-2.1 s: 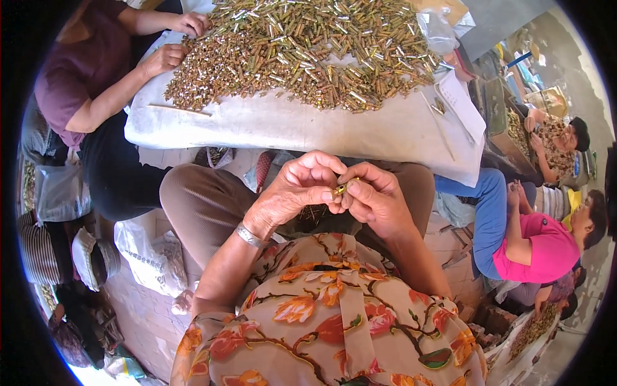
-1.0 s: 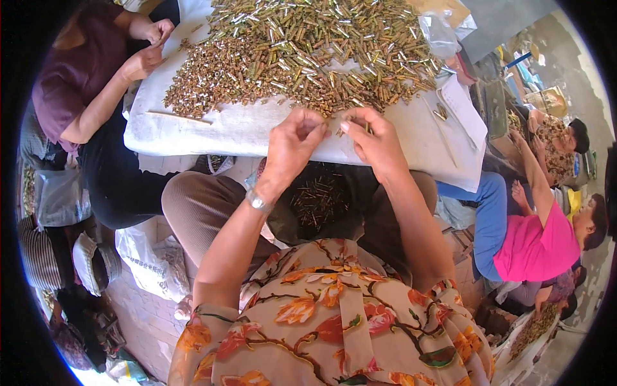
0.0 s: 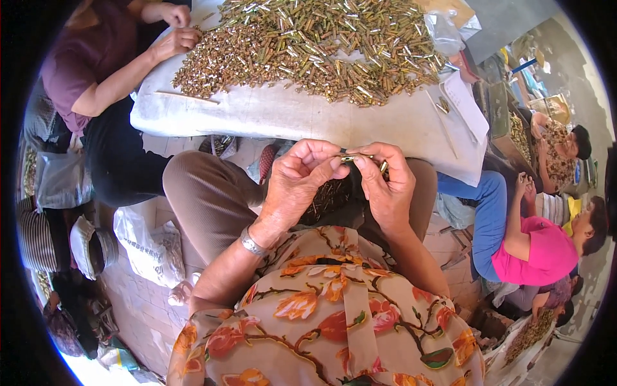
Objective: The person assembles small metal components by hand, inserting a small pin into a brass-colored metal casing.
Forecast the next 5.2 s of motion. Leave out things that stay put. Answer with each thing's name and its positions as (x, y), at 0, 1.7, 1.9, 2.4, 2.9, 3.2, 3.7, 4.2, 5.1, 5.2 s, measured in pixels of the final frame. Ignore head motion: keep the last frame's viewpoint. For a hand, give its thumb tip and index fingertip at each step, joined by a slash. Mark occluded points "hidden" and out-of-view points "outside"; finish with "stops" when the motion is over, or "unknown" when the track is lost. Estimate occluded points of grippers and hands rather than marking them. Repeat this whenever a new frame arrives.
brass casing: (384, 167) (356, 149) (354, 157) (349, 162) (349, 175) hidden hidden hidden hidden hidden
brass casing: hidden hidden hidden hidden hidden hidden hidden (365, 144) (357, 160) (359, 163)
small metal pin: hidden hidden hidden hidden hidden hidden hidden (342, 134) (350, 158) hidden
left hand: (335, 161)/(337, 151) (332, 147)/(337, 144) (328, 158)/(334, 152) (328, 161)/(334, 155) (337, 174)/(342, 163) (328, 126)/(328, 117) (334, 109)/(340, 103) (336, 132)/(342, 129) (342, 164)/(346, 153) (341, 164)/(345, 153)
right hand: (360, 160)/(364, 151) (359, 147)/(358, 135) (362, 157)/(364, 151) (356, 165)/(361, 155) (362, 173)/(356, 169) (363, 148)/(361, 144) (362, 100)/(365, 97) (375, 149)/(371, 141) (368, 166)/(366, 154) (369, 166)/(363, 157)

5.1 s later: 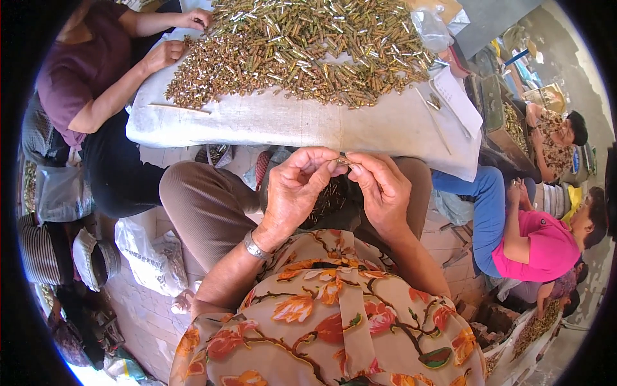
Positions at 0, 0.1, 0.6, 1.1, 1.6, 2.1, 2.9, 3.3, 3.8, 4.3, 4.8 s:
brass casing: hidden hidden hidden hidden hidden (375, 101) (355, 145) (354, 148) (354, 176) hidden hidden
left hand: (331, 166)/(335, 156) (330, 167)/(334, 156) (337, 174)/(344, 168) (335, 157)/(344, 150) (337, 106)/(339, 101) (337, 107)/(345, 99) (330, 142)/(335, 139) (337, 151)/(336, 141) (344, 173)/(351, 167) (349, 115)/(345, 107) (341, 118)/(341, 112)
right hand: (357, 167)/(354, 156) (359, 168)/(352, 159) (360, 170)/(348, 169) (360, 155)/(347, 159) (351, 96)/(354, 98) (365, 98)/(365, 91) (365, 150)/(370, 140) (364, 154)/(369, 143) (367, 168)/(354, 166) (374, 93)/(380, 97) (374, 106)/(370, 100)

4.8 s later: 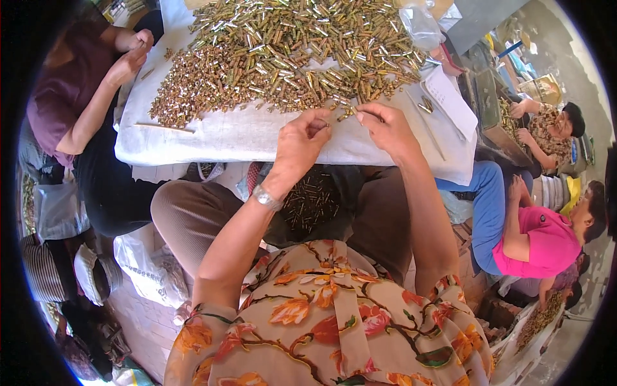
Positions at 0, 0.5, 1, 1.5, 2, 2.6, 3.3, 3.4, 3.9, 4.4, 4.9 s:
brass casing: (358, 113) (351, 160) (341, 174) (337, 176) (337, 203) hidden hidden hidden hidden hidden hidden
brass casing: hidden hidden hidden hidden hidden hidden (345, 141) (343, 153) (340, 168) (342, 187) (341, 183)
small metal pin: (328, 125) (330, 168) (327, 175) (327, 176) hidden hidden hidden hidden hidden hidden hidden
small metal pin: hidden hidden hidden hidden hidden hidden (322, 154) (322, 159) (327, 170) hidden hidden
left hand: (327, 129)/(327, 122) (323, 173)/(327, 161) (320, 181)/(321, 166) (321, 185)/(318, 168) (329, 208)/(338, 193) (337, 122)/(335, 116) (315, 157)/(320, 149) (313, 162)/(318, 152) (318, 172)/(322, 164) (326, 194)/(333, 182) (321, 186)/(333, 180)
right hand: (361, 114)/(358, 108) (354, 163)/(354, 149) (347, 180)/(354, 167) (349, 178)/(349, 167) (352, 195)/(340, 191) (360, 113)/(357, 119) (346, 142)/(349, 133) (350, 152)/(354, 143) (350, 170)/(356, 160) (354, 182)/(346, 173) (353, 180)/(347, 173)

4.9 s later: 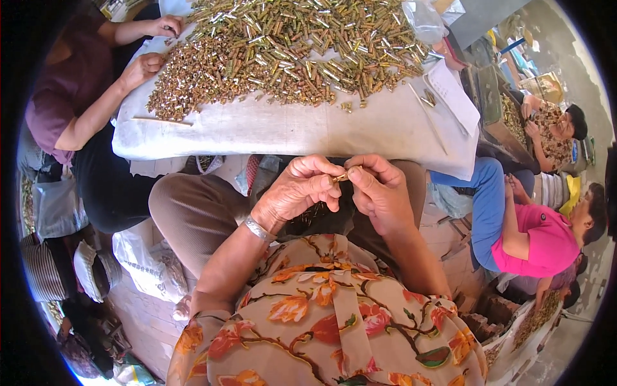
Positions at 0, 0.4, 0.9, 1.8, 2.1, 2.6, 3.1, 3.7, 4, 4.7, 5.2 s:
brass casing: (343, 177) (344, 166) (345, 168) (345, 165) (345, 163) (342, 160) (340, 159) (340, 151) (339, 152) (343, 144) (344, 129)
left hand: (323, 179)/(336, 173) (326, 167)/(338, 158) (330, 168)/(338, 162) (330, 159)/(338, 160) (327, 158)/(335, 162) (325, 155)/(331, 160) (325, 154)/(332, 157) (325, 148)/(329, 153) (324, 146)/(335, 147) (330, 139)/(335, 141) (339, 135)/(337, 129)
right hand: (355, 174)/(350, 167) (357, 165)/(353, 159) (358, 165)/(351, 161) (357, 165)/(352, 163) (357, 163)/(351, 162) (356, 160)/(349, 161) (356, 158)/(348, 160) (353, 147)/(348, 154) (351, 146)/(344, 152) (355, 138)/(349, 147) (346, 123)/(354, 127)

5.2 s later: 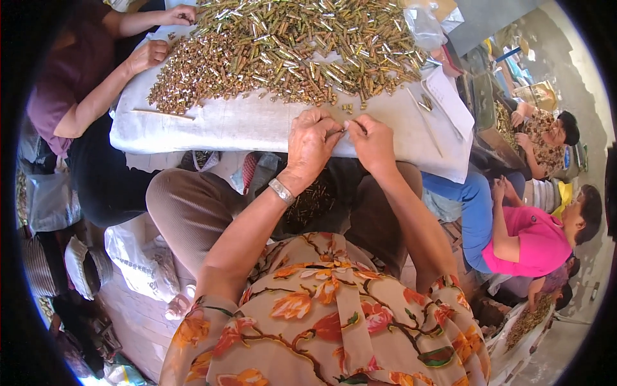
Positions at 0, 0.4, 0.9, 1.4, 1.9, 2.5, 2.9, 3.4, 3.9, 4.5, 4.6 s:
left hand: (339, 135)/(337, 129) (329, 140)/(325, 130) (328, 142)/(324, 128) (328, 143)/(325, 128) (340, 150)/(337, 135) (340, 148)/(341, 141) (329, 137)/(327, 130) (323, 140)/(321, 127) (336, 149)/(338, 135) (324, 125)/(335, 121) (325, 123)/(334, 117)
right hand: (346, 124)/(353, 128) (337, 129)/(347, 128) (338, 124)/(349, 126) (345, 123)/(353, 125) (350, 132)/(348, 139) (356, 135)/(353, 143) (333, 127)/(344, 129) (340, 127)/(344, 128) (356, 135)/(347, 144) (424, 129)/(429, 126) (422, 132)/(428, 130)

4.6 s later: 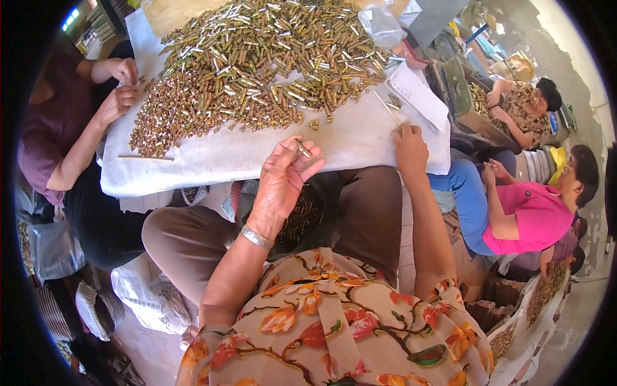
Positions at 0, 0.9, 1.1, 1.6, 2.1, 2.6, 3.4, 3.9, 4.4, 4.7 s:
thin wooden stick: (394, 117) (333, 156) (331, 155) (328, 153) (330, 157) (326, 157) (396, 124) stops
brass casing: (303, 150) (302, 133) (301, 132) (298, 130) (302, 133) (298, 133) (311, 157) hidden hidden hidden
left hand: (292, 145)/(300, 137) (294, 130)/(299, 120) (294, 130)/(299, 120) (297, 129)/(301, 120) (298, 133)/(302, 122) (297, 134)/(303, 122) (298, 158)/(300, 151) (308, 147)/(305, 135) (299, 141)/(302, 132) (285, 144)/(289, 133)
right hand: (396, 132)/(401, 129) (362, 180)/(359, 170) (361, 179)/(358, 169) (350, 169)/(346, 162) (353, 175)/(350, 168) (347, 174)/(343, 166) (318, 168)/(317, 153) (317, 182)/(315, 175) (304, 97)/(308, 97) (317, 101)/(320, 97)

